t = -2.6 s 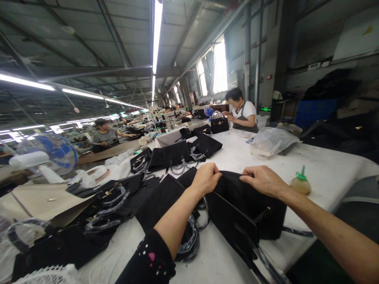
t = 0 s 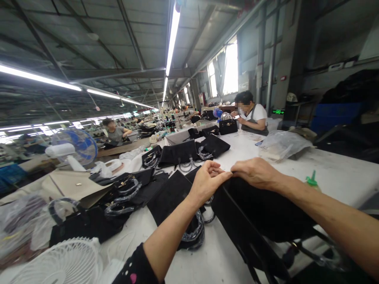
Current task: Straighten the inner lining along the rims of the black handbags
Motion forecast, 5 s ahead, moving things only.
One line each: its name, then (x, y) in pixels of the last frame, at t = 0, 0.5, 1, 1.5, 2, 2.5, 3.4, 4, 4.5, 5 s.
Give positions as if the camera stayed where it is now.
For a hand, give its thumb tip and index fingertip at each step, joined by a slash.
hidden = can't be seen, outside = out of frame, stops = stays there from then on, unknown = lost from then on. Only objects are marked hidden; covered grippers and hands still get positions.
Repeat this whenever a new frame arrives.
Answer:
black handbag: (258, 217) (270, 197) (244, 214) (236, 221) (239, 221) (240, 224) (246, 217) (243, 215) (240, 215) (239, 215)
left hand: (229, 176)/(221, 169) (223, 211)/(210, 192) (210, 211)/(209, 201) (211, 204)/(213, 198) (214, 205)/(216, 199) (214, 205)/(217, 201) (213, 200)/(214, 203) (215, 201)/(216, 205) (231, 192)/(229, 195) (224, 195)/(227, 200)

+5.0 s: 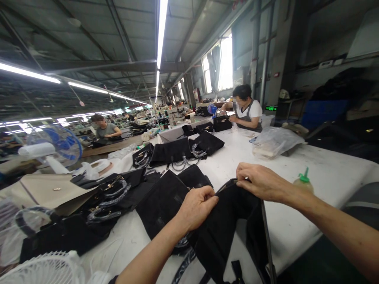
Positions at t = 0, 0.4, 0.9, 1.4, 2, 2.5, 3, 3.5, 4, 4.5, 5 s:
black handbag: (231, 221) (229, 221) (230, 220) (231, 226) (237, 203) (238, 199) stops
left hand: (216, 199)/(219, 204) (223, 193)/(225, 195) (225, 190)/(227, 193) (221, 183)/(222, 188) (218, 179)/(223, 168) (232, 176)/(230, 176) (228, 167)/(226, 169) (228, 165)/(226, 168) (228, 165)/(225, 167) (221, 166)/(221, 169) (219, 164)/(220, 167)
right hand: (239, 182)/(245, 186) (239, 179)/(243, 185) (238, 179)/(242, 184) (237, 179)/(234, 176) (254, 198)/(257, 178) (259, 184)/(258, 179) (259, 179)/(260, 178) (258, 175)/(260, 180) (244, 168)/(248, 173) (235, 165)/(236, 168) (235, 166)/(236, 170)

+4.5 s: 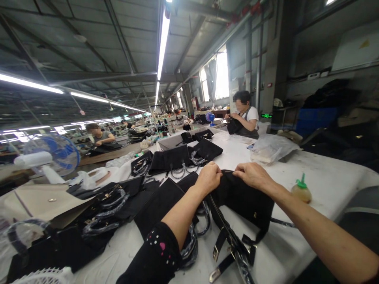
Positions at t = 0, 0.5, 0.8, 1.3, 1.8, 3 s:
black handbag: (238, 205) (239, 206) (239, 207) (243, 211) (245, 209) (248, 209)
left hand: (221, 174)/(220, 176) (218, 172)/(219, 174) (219, 172)/(220, 174) (213, 186)/(215, 181) (217, 180)/(215, 178) (221, 177)/(219, 178)
right hand: (234, 173)/(235, 176) (234, 174)/(235, 177) (232, 173)/(233, 176) (234, 177)/(236, 180) (227, 177)/(225, 176) (228, 166)/(228, 170)

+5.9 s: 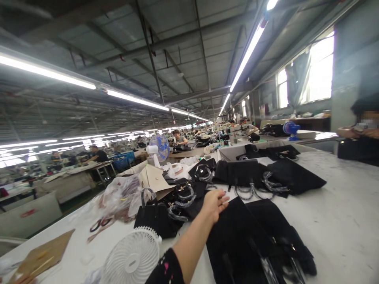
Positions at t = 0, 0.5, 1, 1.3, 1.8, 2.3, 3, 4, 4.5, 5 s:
black handbag: (281, 233) (281, 233) (281, 233) (305, 243) outside hidden hidden hidden hidden hidden
left hand: (222, 188)/(221, 189) (267, 233)/(267, 238) outside/(264, 274) outside/(250, 277) outside/(240, 283) outside outside/(311, 262) outside outside outside

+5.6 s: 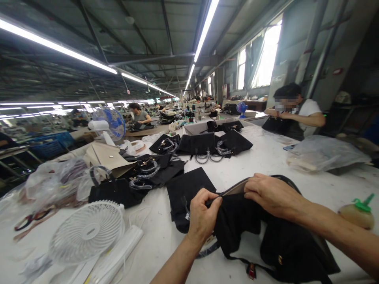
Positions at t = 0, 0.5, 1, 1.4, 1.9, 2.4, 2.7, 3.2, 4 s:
black handbag: (269, 229) (269, 226) (265, 223) (266, 221) (264, 222) (266, 221) (267, 222) (262, 221) (259, 208)
left hand: (219, 197)/(220, 202) (222, 198)/(221, 203) (231, 203)/(229, 194) (236, 190)/(237, 194) (249, 188)/(256, 184) (250, 181)/(250, 180) (252, 182)/(256, 178) (260, 179)/(257, 180) (239, 174)/(236, 179)
right hand: (245, 192)/(250, 199) (248, 182)/(253, 187) (246, 181)/(250, 185) (257, 179)/(258, 184) (258, 178)/(262, 180) (262, 177)/(263, 179) (267, 177)/(268, 179) (267, 175)/(266, 178) (297, 173)/(290, 174)

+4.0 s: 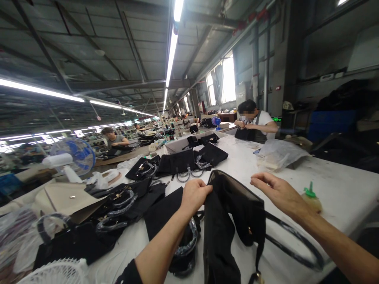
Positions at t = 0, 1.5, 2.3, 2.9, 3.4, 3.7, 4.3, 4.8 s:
black handbag: (232, 221) (240, 220) (239, 219) (236, 220) (237, 219) (239, 220) (243, 223) (243, 223)
left hand: (211, 190)/(209, 196) (230, 184)/(228, 185) (230, 182)/(226, 183) (220, 181)/(218, 184) (220, 179)/(218, 183) (223, 196)/(221, 179) (226, 191)/(224, 188) (226, 200)/(224, 192)
right hand: (252, 181)/(250, 182) (251, 191)/(251, 193) (239, 184)/(242, 188) (239, 183)/(241, 187) (237, 183)/(241, 188) (230, 184)/(231, 186) (235, 183)/(238, 188) (233, 185)/(234, 186)

